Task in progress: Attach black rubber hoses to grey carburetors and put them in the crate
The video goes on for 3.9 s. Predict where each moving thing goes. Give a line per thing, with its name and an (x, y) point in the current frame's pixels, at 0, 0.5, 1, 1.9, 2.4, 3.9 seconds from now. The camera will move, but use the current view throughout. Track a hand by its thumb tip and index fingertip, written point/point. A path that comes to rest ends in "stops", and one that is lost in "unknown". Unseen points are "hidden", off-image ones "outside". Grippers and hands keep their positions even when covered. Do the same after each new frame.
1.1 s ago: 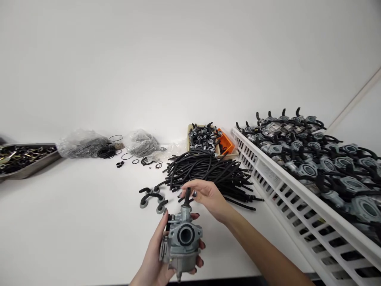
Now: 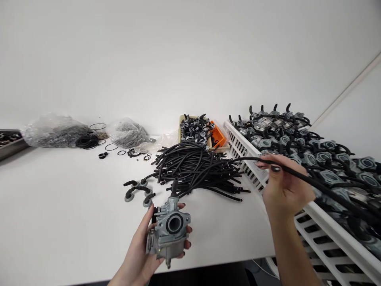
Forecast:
grey carburetor with black elbow cap: (170, 230) (168, 226) (169, 223) (167, 219) stops
long black rubber hose: (287, 169) (264, 197) (251, 222) (232, 251) (231, 257) (231, 266)
left hand: (160, 207)/(183, 206) (159, 204)/(179, 203) (159, 203)/(177, 200) (149, 208)/(163, 201) (148, 209)/(162, 203) (154, 212)/(163, 206)
right hand: (273, 163)/(270, 155) (239, 193)/(231, 189) (219, 205)/(220, 211) (201, 243)/(204, 246) (199, 249)/(201, 251) (196, 254)/(197, 258)

